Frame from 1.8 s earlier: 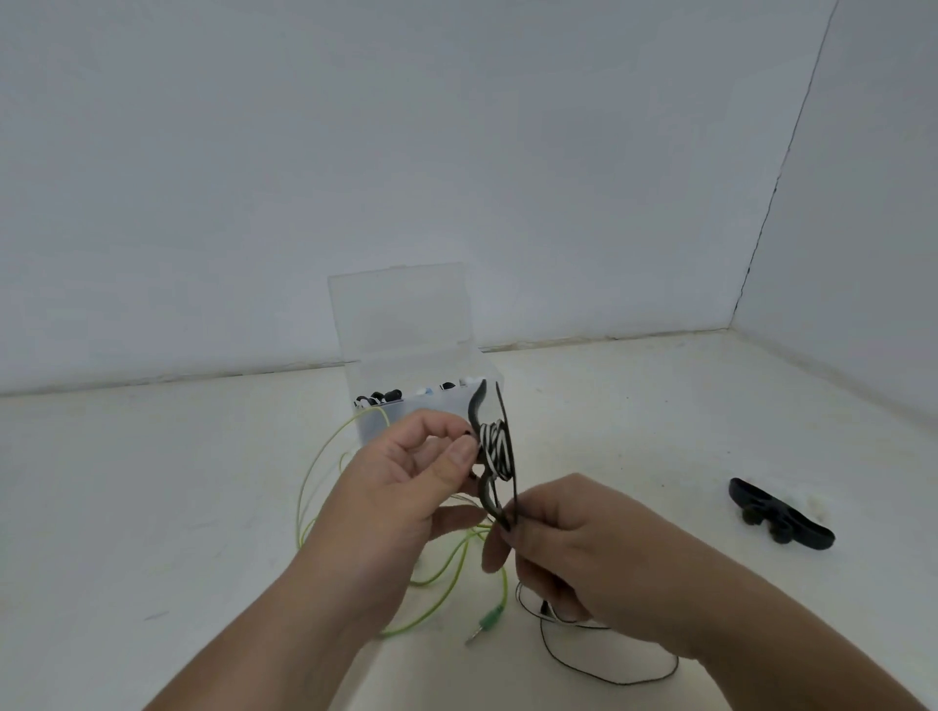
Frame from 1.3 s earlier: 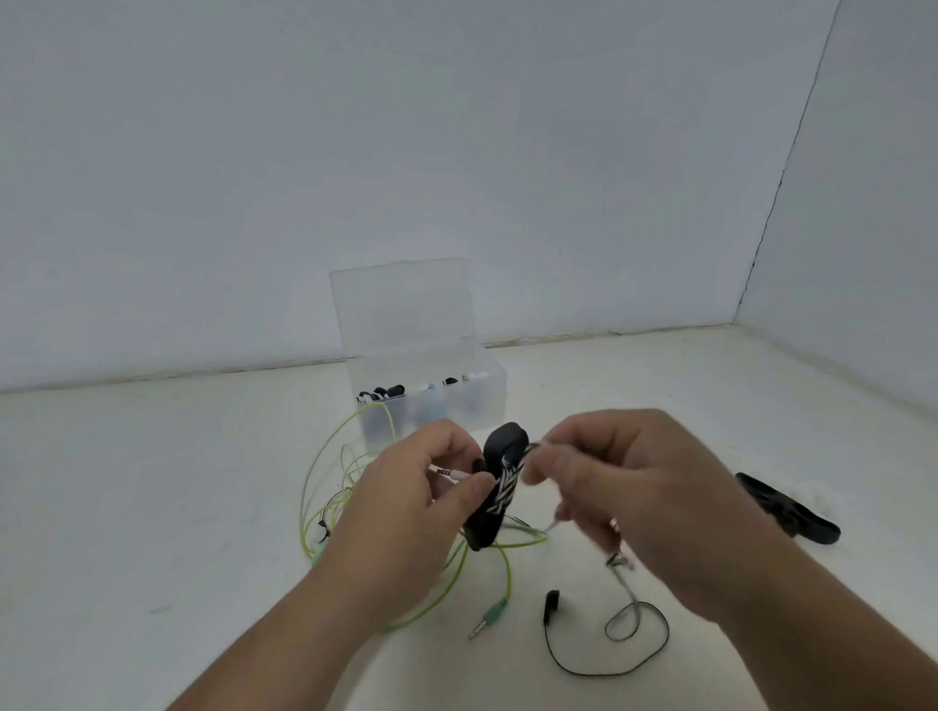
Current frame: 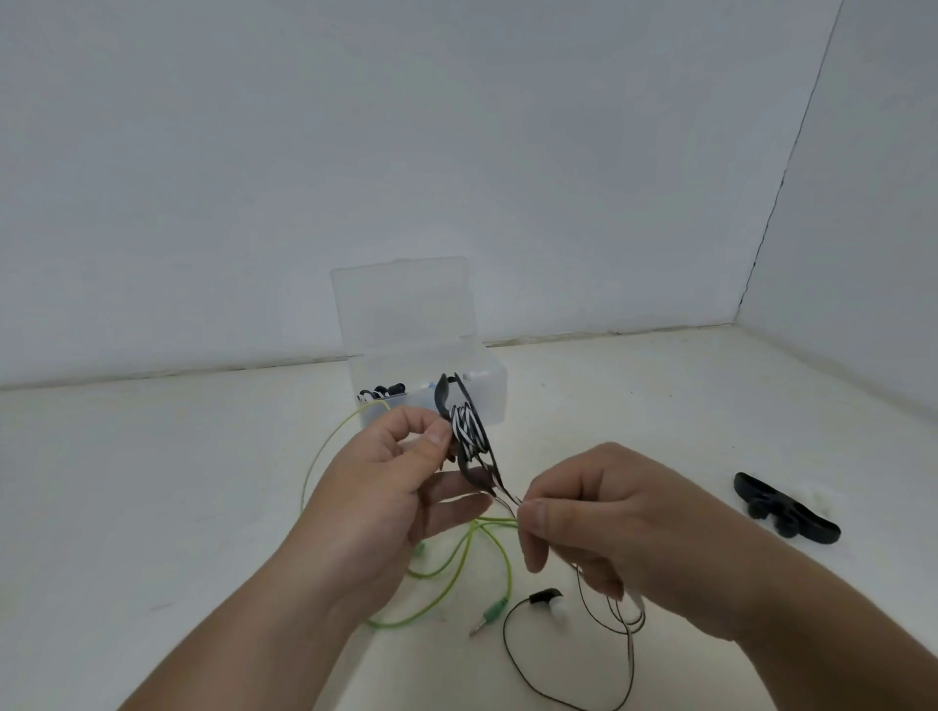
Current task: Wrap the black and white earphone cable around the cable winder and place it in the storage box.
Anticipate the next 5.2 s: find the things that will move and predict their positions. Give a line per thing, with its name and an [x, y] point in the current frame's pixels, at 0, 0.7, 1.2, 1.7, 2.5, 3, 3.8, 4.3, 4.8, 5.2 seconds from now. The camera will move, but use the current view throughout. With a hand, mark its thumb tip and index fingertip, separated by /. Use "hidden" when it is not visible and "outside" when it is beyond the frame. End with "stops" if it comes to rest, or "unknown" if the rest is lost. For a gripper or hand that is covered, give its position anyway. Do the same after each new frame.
black cable winder: [469, 434] [541, 496] [478, 424] [466, 427] [486, 467] [402, 405] [563, 542] [563, 548] [571, 498] [522, 428]
black and white earphones: [469, 432] [542, 494] [480, 424] [468, 429] [491, 473] [413, 416] [567, 537] [567, 542] [572, 496] [531, 415]
left hand: [447, 421]/[456, 437] [525, 488]/[529, 482] [464, 419]/[472, 418] [447, 416]/[449, 431] [465, 453]/[470, 463] [384, 391]/[389, 401] [557, 524]/[559, 515] [558, 523]/[566, 520] [557, 512]/[560, 482] [505, 461]/[506, 429]
right hand: [516, 514]/[529, 572] [560, 419]/[568, 455] [508, 487]/[494, 548] [493, 504]/[545, 584] [583, 528]/[595, 536] [744, 369]/[690, 380] [653, 377]/[629, 380] [644, 377]/[618, 380] [607, 415]/[581, 419] [515, 480]/[533, 517]

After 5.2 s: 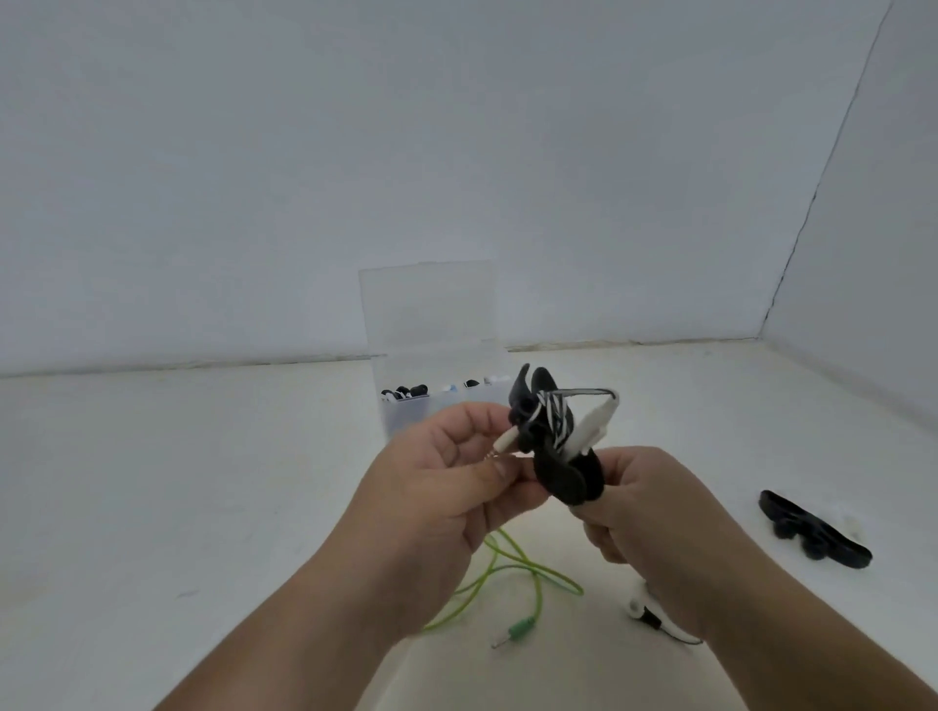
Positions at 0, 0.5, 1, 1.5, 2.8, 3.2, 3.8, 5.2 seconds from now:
black cable winder: [553, 435] [530, 439] [494, 408] [494, 430] [528, 435] [521, 448] [510, 456] [586, 549]
black and white earphones: [561, 422] [533, 431] [494, 405] [506, 438] [533, 440] [526, 461] [518, 480] [582, 566]
left hand: [535, 467]/[536, 435] [509, 511]/[525, 429] [512, 441]/[479, 399] [501, 461]/[478, 420] [529, 459]/[512, 421] [494, 454]/[501, 429] [500, 467]/[527, 446] [571, 537]/[589, 495]
right hand: [540, 486]/[561, 525] [546, 455]/[536, 498] [529, 517]/[516, 542] [531, 513]/[532, 554] [528, 504]/[520, 565] [519, 534]/[513, 580] [571, 457]/[573, 488] [568, 468]/[579, 500]

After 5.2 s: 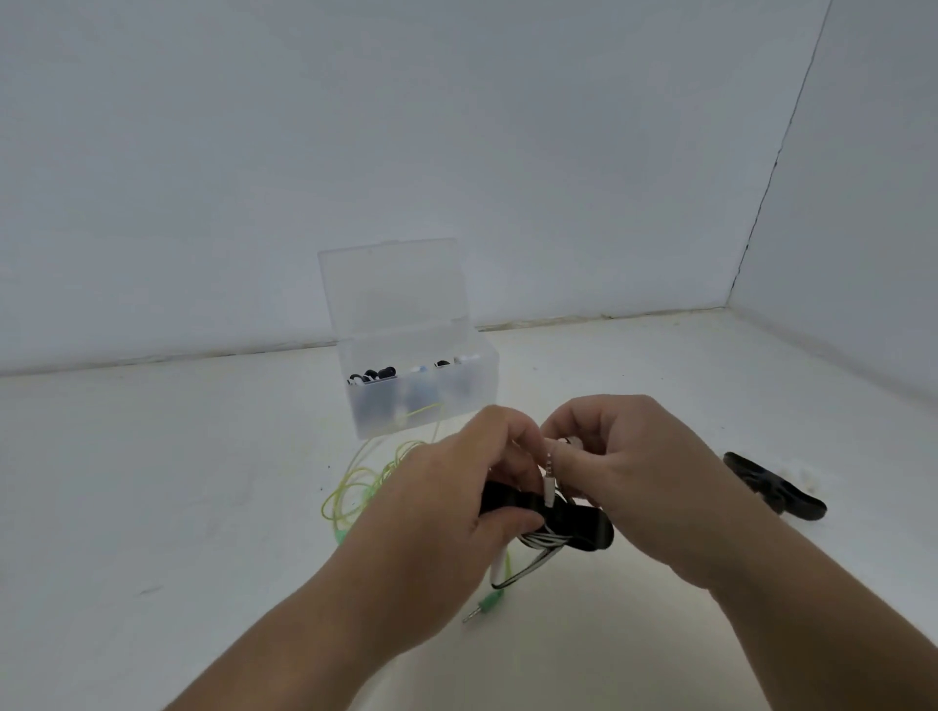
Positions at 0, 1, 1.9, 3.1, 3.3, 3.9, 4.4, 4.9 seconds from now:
black cable winder: [547, 517] [490, 447] [475, 444] [545, 512] [525, 497] [505, 477] [482, 465] [509, 497]
black and white earphones: [544, 535] [506, 461] [506, 455] [522, 530] [511, 515] [495, 489] [482, 477] [509, 510]
left hand: [533, 508]/[547, 464] [488, 454]/[499, 402] [495, 449]/[477, 384] [507, 507]/[521, 437] [495, 494]/[498, 422] [474, 468]/[474, 404] [459, 458]/[471, 434] [494, 493]/[507, 442]
right hand: [530, 440]/[541, 471] [538, 457]/[533, 432] [505, 468]/[512, 458] [534, 467]/[525, 505] [537, 456]/[553, 503] [518, 451]/[524, 512] [545, 428]/[570, 478] [550, 438]/[558, 456]

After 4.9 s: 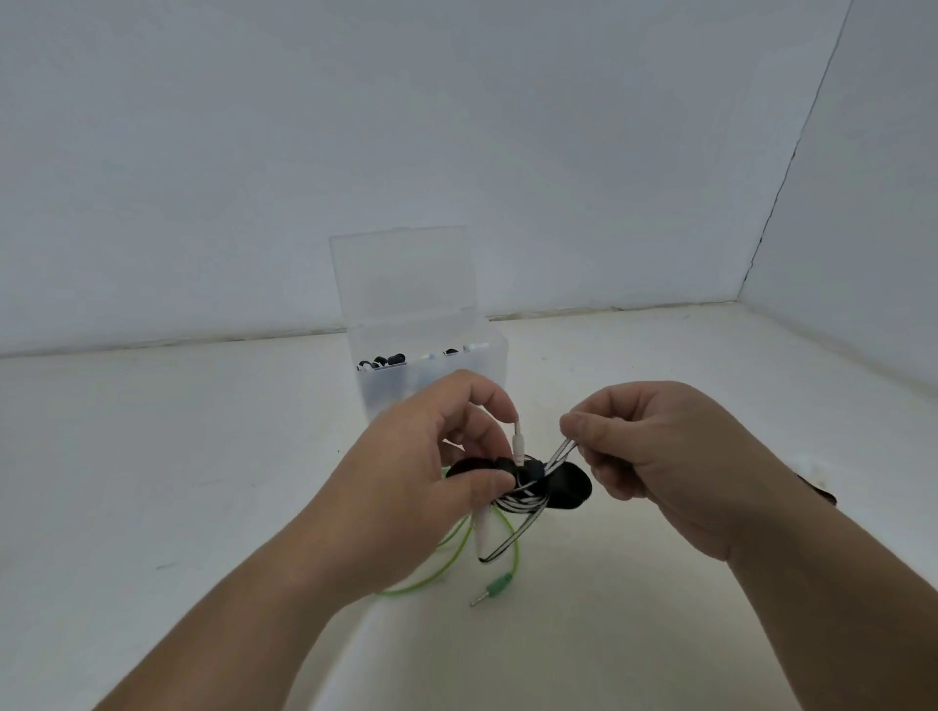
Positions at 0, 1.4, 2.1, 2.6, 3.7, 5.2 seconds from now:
black cable winder: [520, 482] [474, 400] [506, 396] [500, 401] [526, 426] [524, 431]
black and white earphones: [520, 495] [489, 412] [507, 406] [503, 402] [528, 433] [525, 433]
green earphones: [457, 545] [457, 545] [457, 545] [473, 482] [501, 527] [508, 521]
left hand: [505, 478]/[520, 427] [469, 422]/[476, 385] [476, 416]/[505, 392] [487, 421]/[472, 354] [526, 462]/[543, 389] [534, 458]/[544, 385]
right hand: [561, 426]/[569, 444] [480, 440]/[490, 411] [509, 435]/[506, 406] [523, 447]/[519, 440] [560, 390]/[580, 381] [544, 399]/[542, 402]

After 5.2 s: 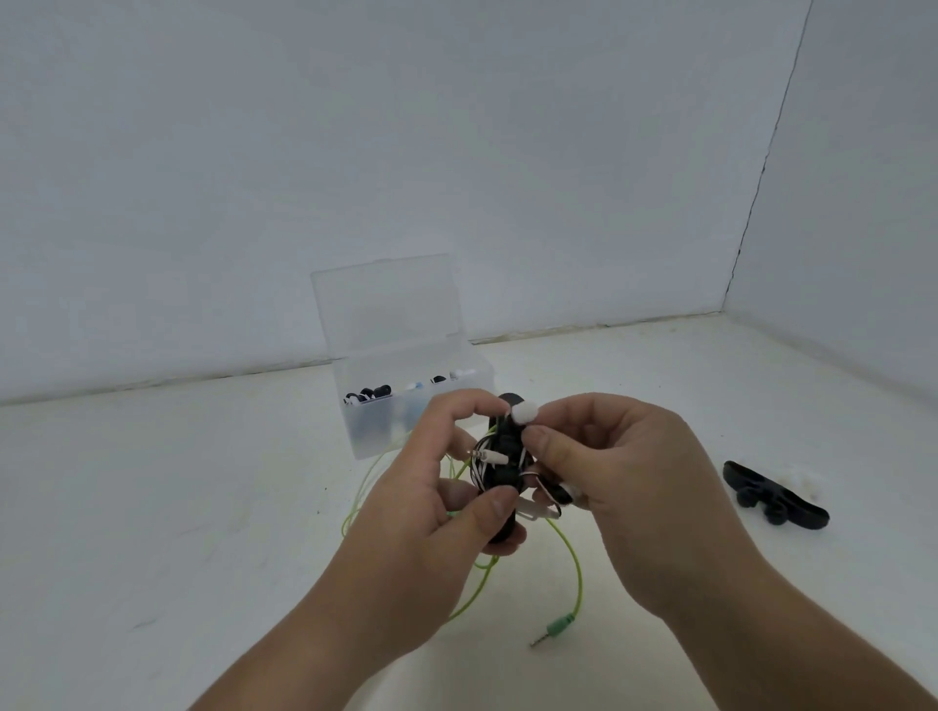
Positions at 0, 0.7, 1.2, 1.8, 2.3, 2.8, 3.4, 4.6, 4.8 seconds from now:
black cable winder: [504, 466] [502, 474] [502, 502] [501, 532] [495, 515] [493, 502] [499, 500] [503, 476] [506, 468]
black and white earphones: [506, 468] [507, 474] [509, 499] [499, 523] [497, 511] [499, 506] [504, 502] [506, 466] [511, 458]
green earphones: [488, 564] [486, 574] [484, 586] [468, 596] [464, 587] [465, 583] [466, 573] [457, 547] [462, 541]
left hand: [518, 492]/[521, 419] [516, 509]/[519, 400] [506, 521]/[520, 446] [478, 465]/[478, 471] [478, 470]/[475, 473] [469, 489]/[447, 487] [495, 462]/[513, 413] [465, 437]/[468, 432] [472, 428]/[477, 438]
right hand: [524, 431]/[522, 435] [516, 441]/[525, 438] [508, 454]/[497, 458] [488, 476]/[473, 494] [502, 477]/[468, 476] [490, 474]/[470, 463] [492, 466]/[464, 470] [474, 517]/[476, 441] [480, 506]/[483, 426]

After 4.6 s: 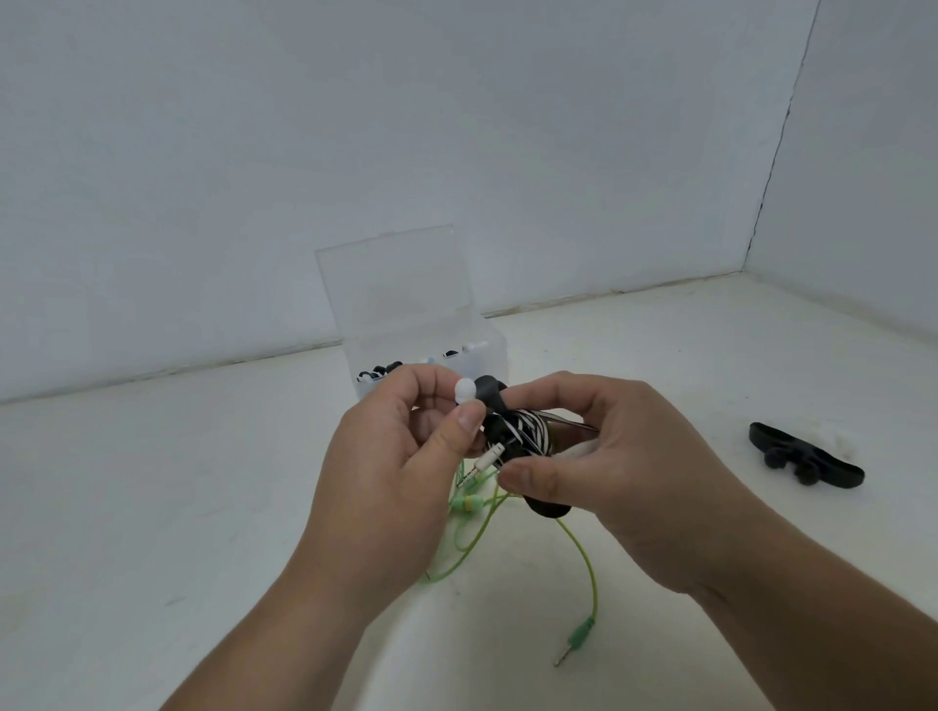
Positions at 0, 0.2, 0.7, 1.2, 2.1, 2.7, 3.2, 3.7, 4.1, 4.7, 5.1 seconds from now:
black cable winder: [520, 444] [524, 436] [520, 420] [521, 414] [506, 420] [510, 457] [487, 432] [499, 440] [498, 452] [477, 427] [484, 417]
black and white earphones: [523, 434] [528, 425] [530, 418] [527, 407] [493, 427] [495, 457] [490, 437] [500, 448] [498, 455] [481, 426] [482, 424]
green earphones: [476, 516] [481, 510] [493, 516] [486, 525] [491, 542] [492, 554] [480, 550] [479, 555] [479, 558] [484, 549] [480, 542]
left hand: [479, 405]/[482, 401] [487, 396]/[492, 406] [485, 391]/[516, 420] [492, 404]/[505, 427] [499, 456]/[494, 400] [498, 490]/[521, 427] [489, 453]/[497, 415] [503, 470]/[512, 425] [512, 484]/[523, 406] [516, 440]/[513, 407] [491, 431]/[507, 384]
right hand: [492, 486]/[491, 410] [498, 475]/[498, 394] [504, 464]/[497, 384] [504, 443]/[502, 372] [568, 362]/[525, 394] [567, 385]/[543, 395] [547, 386]/[553, 420] [556, 383]/[553, 410] [523, 403]/[525, 424] [515, 420]/[525, 442] [539, 388]/[545, 412]

